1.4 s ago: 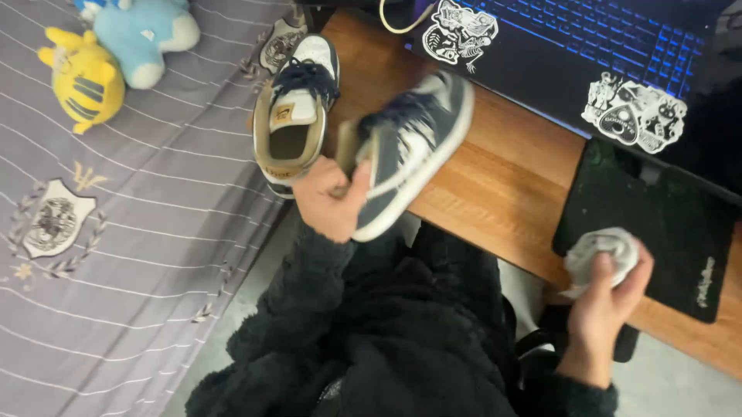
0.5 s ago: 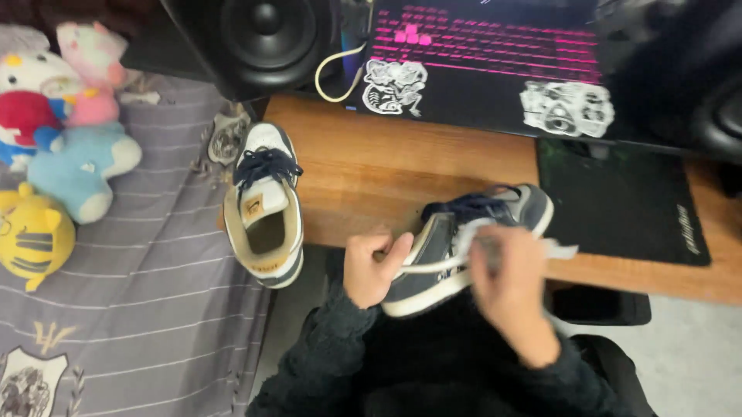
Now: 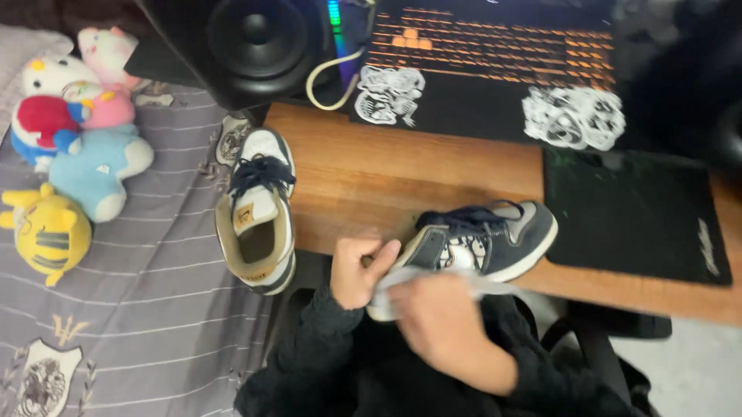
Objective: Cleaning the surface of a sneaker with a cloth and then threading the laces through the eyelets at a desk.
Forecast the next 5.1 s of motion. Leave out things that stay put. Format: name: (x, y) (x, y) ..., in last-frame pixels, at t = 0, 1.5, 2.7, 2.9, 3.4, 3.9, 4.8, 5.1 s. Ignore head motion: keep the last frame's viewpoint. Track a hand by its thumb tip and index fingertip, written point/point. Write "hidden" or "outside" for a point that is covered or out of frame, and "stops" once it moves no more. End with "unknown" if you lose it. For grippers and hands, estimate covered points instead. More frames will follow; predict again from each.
navy and white sneaker: (464, 249) (459, 278) (472, 276) (476, 277) (478, 273) (475, 279) (472, 257) (468, 260)
white cleaning cloth: (412, 284) (531, 234) (526, 239) (528, 236) (528, 231) (531, 235) (504, 272) (498, 240)
left hand: (398, 242)/(367, 270) (406, 274)/(389, 313) (421, 278)/(397, 313) (426, 280)/(401, 316) (426, 276)/(406, 313) (424, 285)/(412, 321) (427, 264)/(421, 304) (418, 272)/(414, 313)
right hand: (397, 313)/(404, 318) (520, 226)/(524, 216) (507, 235)/(514, 227) (509, 233)/(515, 226) (507, 228)/(512, 222) (507, 235)/(515, 225) (500, 277)/(488, 265) (500, 243)/(494, 229)

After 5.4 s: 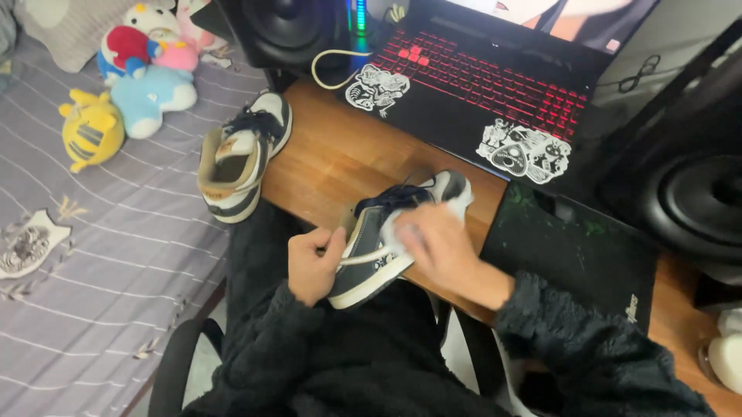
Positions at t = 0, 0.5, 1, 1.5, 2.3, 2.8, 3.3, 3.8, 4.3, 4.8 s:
navy and white sneaker: (386, 237) (394, 236) (405, 212) (392, 239) (391, 239) (391, 230) (387, 237) (375, 233) (370, 238) (382, 217)
white cleaning cloth: (398, 232) (442, 202) (372, 231) (423, 206) (435, 197) (381, 251) (442, 206) (413, 214) (423, 218) (391, 237)
left hand: (341, 230)/(327, 264) (342, 229)/(332, 260) (343, 222)/(332, 249) (353, 224)/(340, 256) (348, 232)/(342, 263) (346, 229)/(338, 258) (344, 228)/(333, 256) (333, 223)/(321, 255) (343, 231)/(328, 259) (350, 219)/(338, 237)
right hand: (403, 229)/(395, 224) (441, 202)/(442, 195) (345, 249)/(347, 243) (421, 204)/(423, 198) (429, 192)/(434, 188) (375, 264)/(376, 258) (445, 198)/(447, 196) (417, 211)/(421, 205) (428, 219)/(432, 221) (370, 240)/(375, 238)

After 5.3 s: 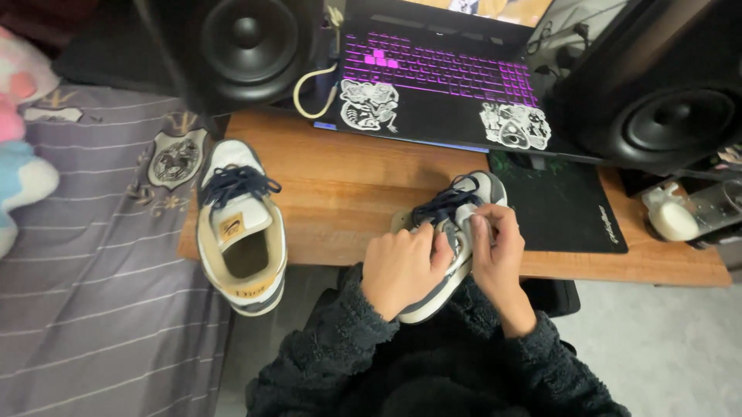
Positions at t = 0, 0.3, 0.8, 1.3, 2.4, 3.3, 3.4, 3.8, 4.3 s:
navy and white sneaker: (452, 234) (445, 227) (444, 225) (438, 238) (444, 226) (441, 243) (448, 237) (446, 250) (457, 230)
white cleaning cloth: (473, 220) (465, 222) (434, 244) (492, 200) (431, 259) (442, 232) (433, 259) (457, 218) (443, 268)
left hand: (445, 242)/(422, 251) (433, 232)/(414, 245) (419, 223)/(406, 235) (432, 228)/(416, 242) (418, 229)/(416, 232) (418, 330)/(387, 309) (420, 327)/(392, 307) (421, 314)/(406, 298) (407, 283)/(406, 295)
right hand: (482, 215)/(478, 213) (452, 234)/(453, 228) (429, 252)/(428, 249) (488, 188)/(495, 187) (418, 269)/(427, 265) (444, 235)/(454, 234) (418, 282)/(427, 277) (451, 223)/(463, 220) (439, 279)/(444, 265)

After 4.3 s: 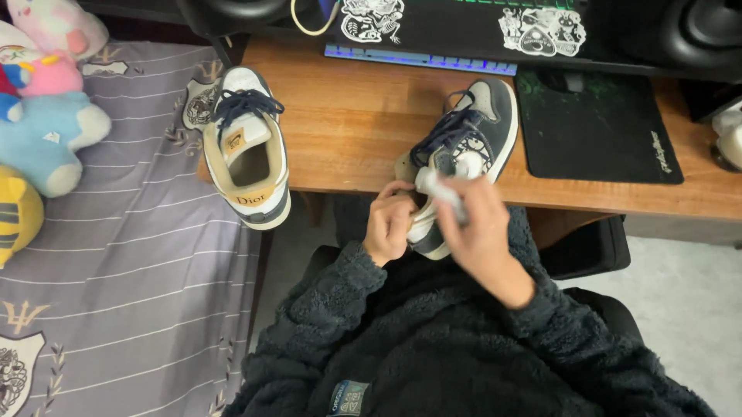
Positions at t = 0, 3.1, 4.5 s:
white cleaning cloth: (443, 188) hidden (456, 160)

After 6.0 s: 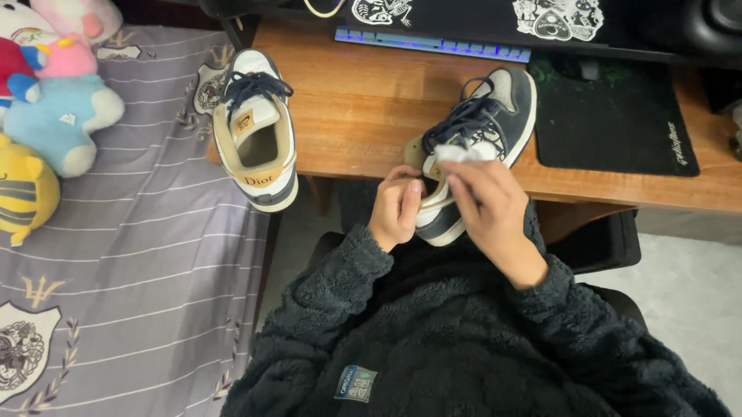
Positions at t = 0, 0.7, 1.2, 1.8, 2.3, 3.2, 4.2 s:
navy and white sneaker: (475, 141) (463, 156) (475, 153) (445, 156) (453, 147) (455, 157) (451, 157)
white cleaning cloth: (464, 156) (467, 133) (419, 214) (491, 132) (451, 157) (488, 130) (506, 124)
left hand: (416, 182)/(419, 204) (419, 182)/(421, 205) (416, 175)/(407, 198) (377, 148)/(369, 174) (401, 148)/(399, 139) (441, 171)/(408, 159) (438, 171)/(409, 167)
right hand: (448, 175)/(442, 164) (473, 139)/(470, 114) (415, 231)/(408, 215) (493, 145)/(492, 128) (444, 173)/(441, 160) (486, 143)/(485, 130) (504, 134)/(505, 120)

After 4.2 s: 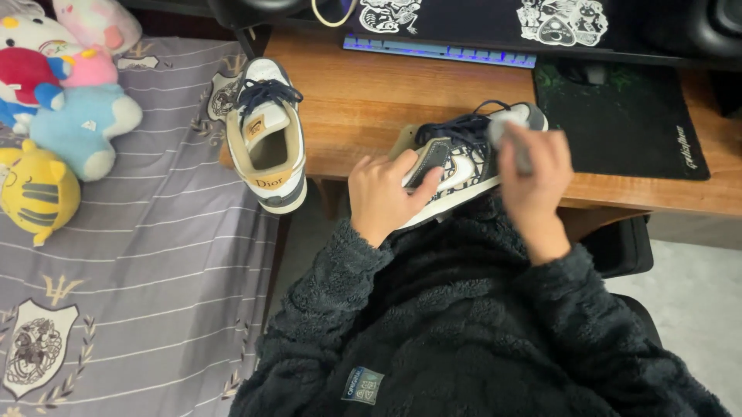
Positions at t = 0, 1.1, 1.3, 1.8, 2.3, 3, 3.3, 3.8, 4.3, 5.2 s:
navy and white sneaker: (454, 162) (459, 166) (447, 168) (435, 154) (432, 150) (430, 164) (432, 180) (433, 178) (430, 166) (431, 163)
white cleaning cloth: (509, 131) (545, 137) (509, 148) (523, 128) (474, 165) (509, 167) (481, 180) (472, 191) (477, 196) (467, 207)
left hand: (442, 176)/(414, 173) (435, 181)/(412, 169) (431, 182)/(410, 173) (410, 172)/(392, 161) (441, 161)/(424, 159) (425, 153)/(405, 169) (428, 152)/(407, 165) (427, 146)/(409, 157) (428, 134)/(412, 147) (428, 136)/(415, 152)
right hand: (507, 141)/(507, 127) (557, 127)/(555, 121) (513, 154)/(511, 150) (523, 126)/(525, 124) (460, 182)/(460, 178) (510, 145)/(509, 142) (468, 174)/(468, 170) (466, 196)/(468, 190) (473, 214)/(469, 202) (462, 209)/(466, 202)

